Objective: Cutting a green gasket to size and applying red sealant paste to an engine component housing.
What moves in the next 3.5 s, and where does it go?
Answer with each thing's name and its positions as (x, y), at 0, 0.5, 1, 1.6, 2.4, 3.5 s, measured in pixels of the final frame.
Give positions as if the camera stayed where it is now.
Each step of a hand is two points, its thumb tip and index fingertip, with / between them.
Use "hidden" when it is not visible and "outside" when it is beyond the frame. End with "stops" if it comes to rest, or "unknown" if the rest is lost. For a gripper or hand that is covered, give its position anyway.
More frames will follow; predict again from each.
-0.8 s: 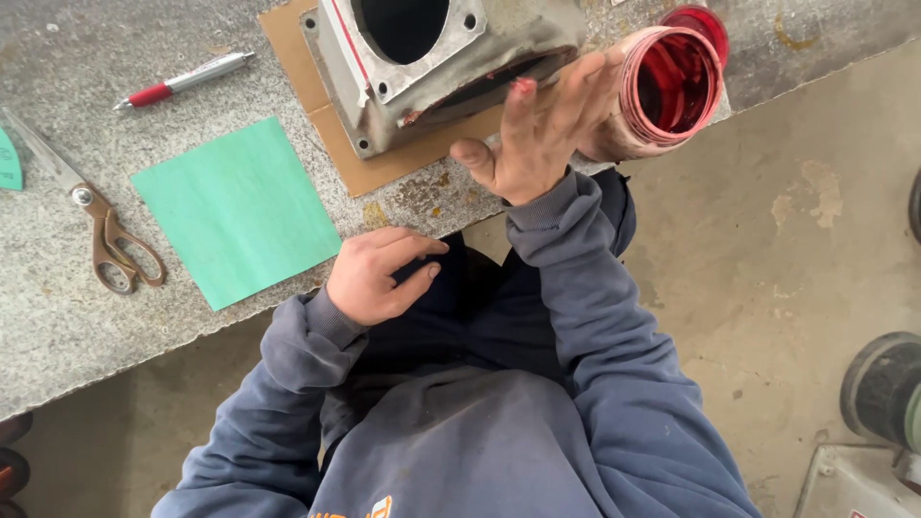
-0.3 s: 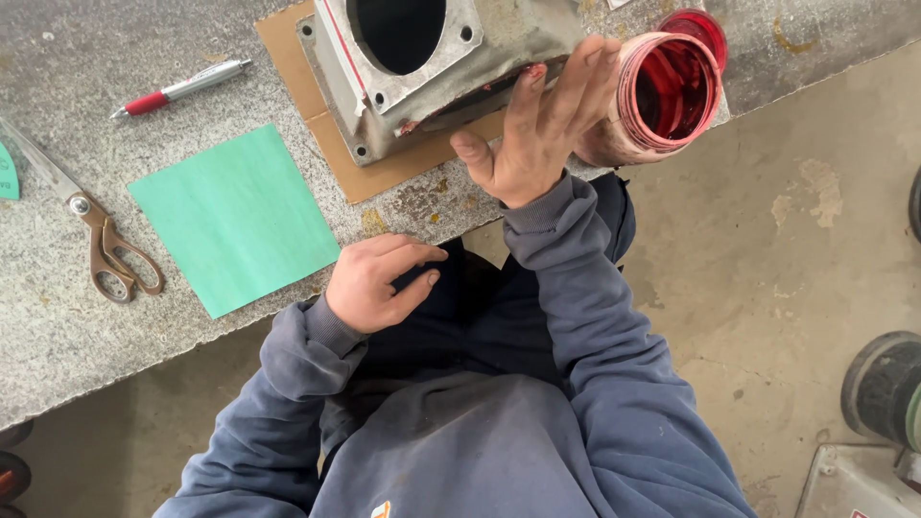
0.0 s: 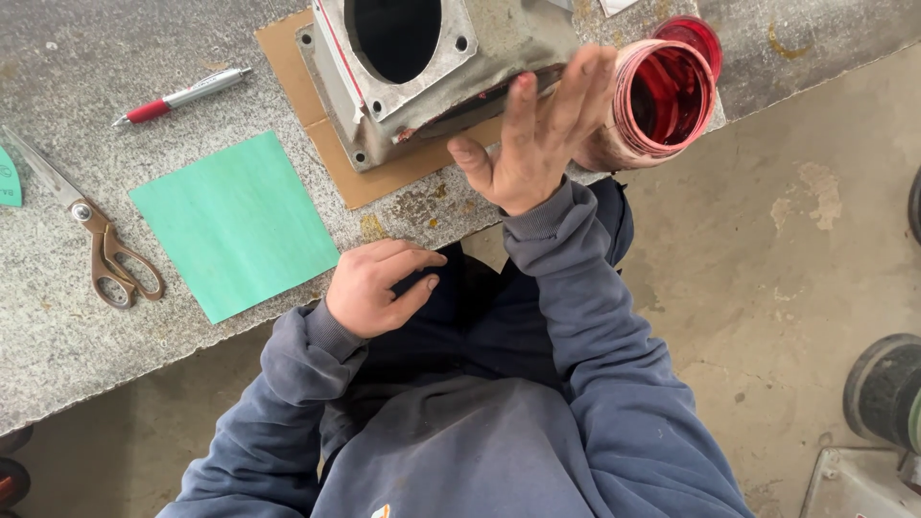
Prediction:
right hand: (454, 144)/(527, 80) (445, 157)/(501, 103) (450, 153)/(522, 94) (457, 147)/(539, 83) (414, 169)/(457, 111) (456, 152)/(545, 82)

